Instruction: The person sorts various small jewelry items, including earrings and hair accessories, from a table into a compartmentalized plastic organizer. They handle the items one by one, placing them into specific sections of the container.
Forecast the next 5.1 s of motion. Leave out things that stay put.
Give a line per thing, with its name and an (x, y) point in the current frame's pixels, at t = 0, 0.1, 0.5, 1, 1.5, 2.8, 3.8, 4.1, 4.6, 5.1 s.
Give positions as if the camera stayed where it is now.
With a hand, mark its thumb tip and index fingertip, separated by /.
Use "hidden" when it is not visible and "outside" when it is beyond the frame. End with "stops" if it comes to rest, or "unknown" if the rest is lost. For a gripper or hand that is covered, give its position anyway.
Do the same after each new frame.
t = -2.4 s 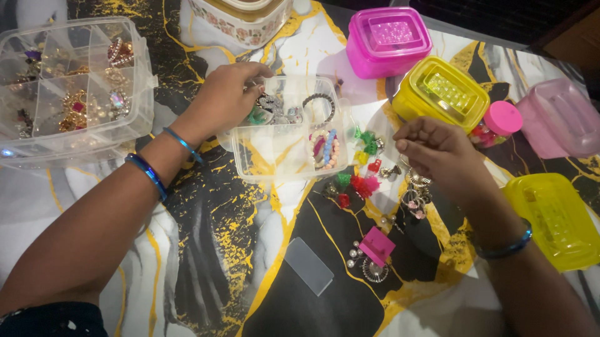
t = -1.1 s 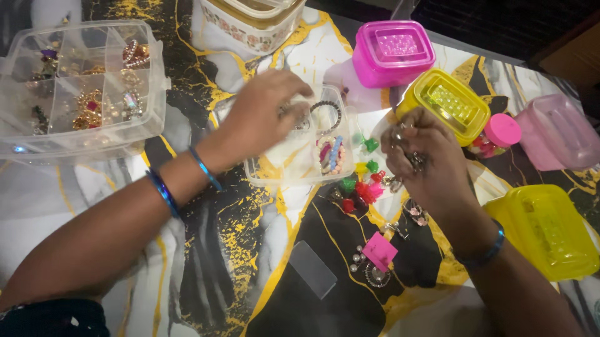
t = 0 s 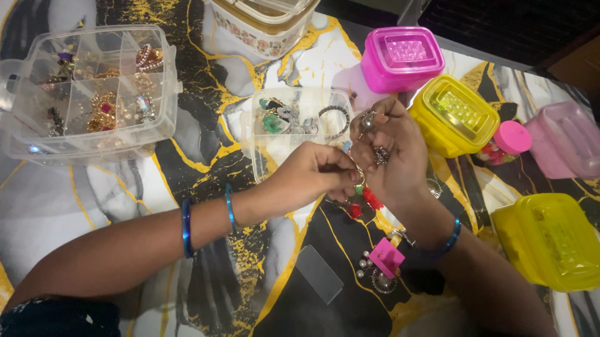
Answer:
silver bell earring: (367, 122) (368, 121) (340, 159) (331, 139) (326, 140) (329, 144) (340, 130) (315, 165) (305, 155) (305, 155)
silver bell earring: (380, 155) (374, 157) (364, 148) (360, 141) (359, 143) (360, 147) (343, 149) (339, 150) (296, 179) (296, 179)
left hand: (353, 177)/(359, 178) (352, 173)/(359, 176) (336, 142)/(340, 149) (322, 126)/(329, 135) (326, 130)/(327, 123) (331, 127)/(333, 130) (324, 116)/(326, 122) (313, 103)/(316, 110) (320, 110)/(321, 118) (329, 131)/(322, 137)
right hand: (384, 117)/(382, 118) (385, 117)/(382, 118) (356, 119)/(351, 119) (328, 147)/(331, 132) (334, 144)/(338, 135) (339, 141)/(344, 132) (363, 123)/(366, 121) (323, 154)/(323, 150) (322, 150)/(317, 142) (348, 123)/(340, 116)

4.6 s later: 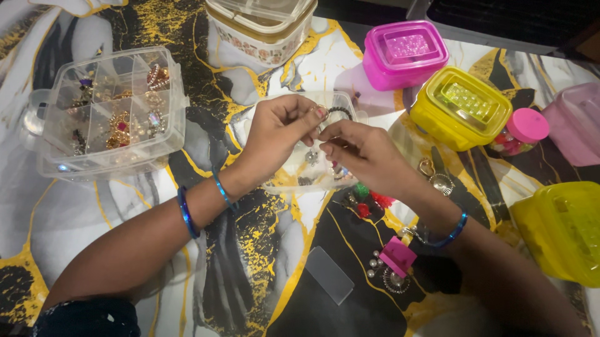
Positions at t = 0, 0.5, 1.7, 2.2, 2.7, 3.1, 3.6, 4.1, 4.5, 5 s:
bronze dangling earrings: hidden (408, 180) (408, 180) (408, 180) (413, 180) (412, 178) (414, 184) (416, 190) (445, 211) hidden
pink beaded hoop earrings: hidden (434, 212) (434, 212) (434, 212) (434, 212) (434, 212) (434, 212) (434, 212) (423, 218) (408, 227)
left hand: (319, 112)/(322, 119) (330, 131)/(324, 137) (358, 192)/(363, 177) (399, 198)/(408, 188) (401, 188)/(410, 180) (401, 189)/(408, 175) (399, 197)/(414, 187) (429, 175)/(432, 177) (453, 227)/(453, 208) (426, 211)/(418, 202)
right hand: (325, 150)/(320, 143) (348, 122)/(341, 115) (391, 119)/(391, 116) (387, 126)/(390, 122) (384, 127)/(385, 121) stops

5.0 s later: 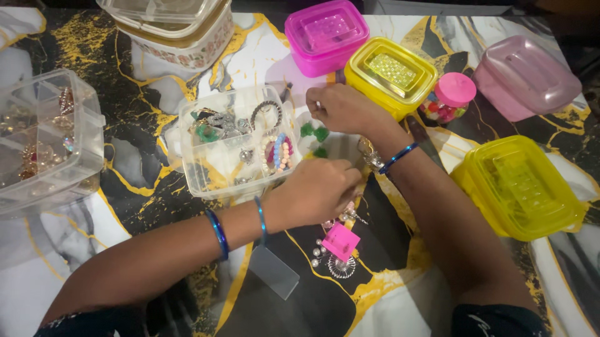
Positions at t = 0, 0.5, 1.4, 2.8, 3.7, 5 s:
bronze dangling earrings: hidden hidden hidden (261, 120) (249, 151) (245, 158)
left hand: (357, 194)/(349, 186) (327, 196)/(342, 191) (263, 127)/(272, 117) (241, 117)/(243, 115) (232, 145)/(233, 135) (321, 220)/(346, 219)

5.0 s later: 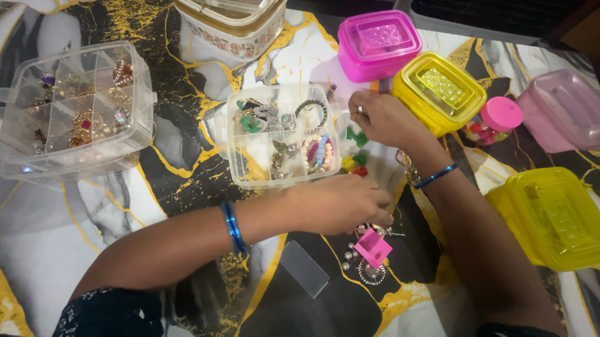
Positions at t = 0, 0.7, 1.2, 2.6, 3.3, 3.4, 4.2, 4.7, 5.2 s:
pink beaded hoop earrings: hidden (372, 225) (394, 174) (385, 177) (377, 177) (368, 156) (328, 126) (321, 118) hidden
left hand: (359, 223)/(384, 225) (361, 230)/(372, 221) (396, 192)/(410, 172) (394, 185)/(393, 186) (391, 174)/(389, 178) (390, 166)/(386, 172) (334, 77)/(352, 104) (345, 100)/(342, 112) (287, 140)/(278, 131)
right hand: (354, 116)/(357, 112) (352, 116)/(356, 112) (356, 118)/(360, 112) (377, 145)/(371, 137) (372, 162)/(366, 154) (375, 189)/(368, 163) (331, 126)/(336, 112) (345, 102)/(351, 90) (349, 106)/(356, 106)

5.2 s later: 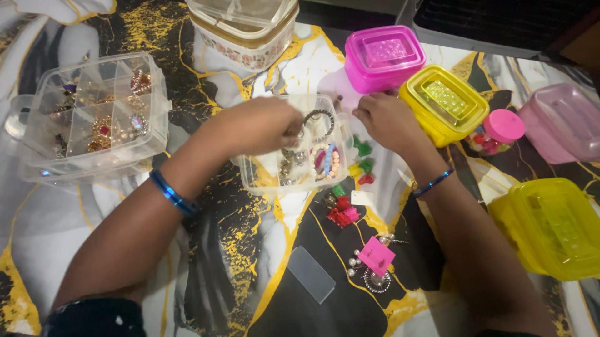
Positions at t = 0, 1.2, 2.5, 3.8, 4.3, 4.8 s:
pink card with pearl earrings: (376, 256) (376, 256) (377, 256) (356, 158) (301, 112) (279, 99)
left hand: (295, 145)/(287, 136) (270, 165)/(261, 153) (361, 265)/(366, 255) (341, 160)/(351, 147) (291, 111)/(298, 101) (272, 96)/(277, 87)

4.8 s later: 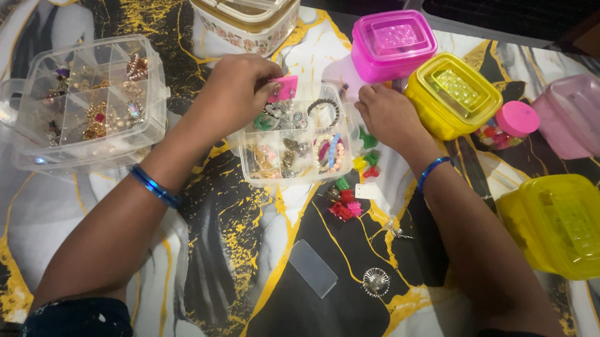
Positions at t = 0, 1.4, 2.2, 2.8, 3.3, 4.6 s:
pink card with pearl earrings: (282, 89) (272, 100) (284, 89) (283, 81) (288, 93) (289, 111)
left hand: (275, 86)/(281, 76) (263, 94)/(267, 85) (278, 89)/(276, 77) (278, 85)/(280, 64) (286, 104)/(284, 86) (281, 119)/(287, 106)

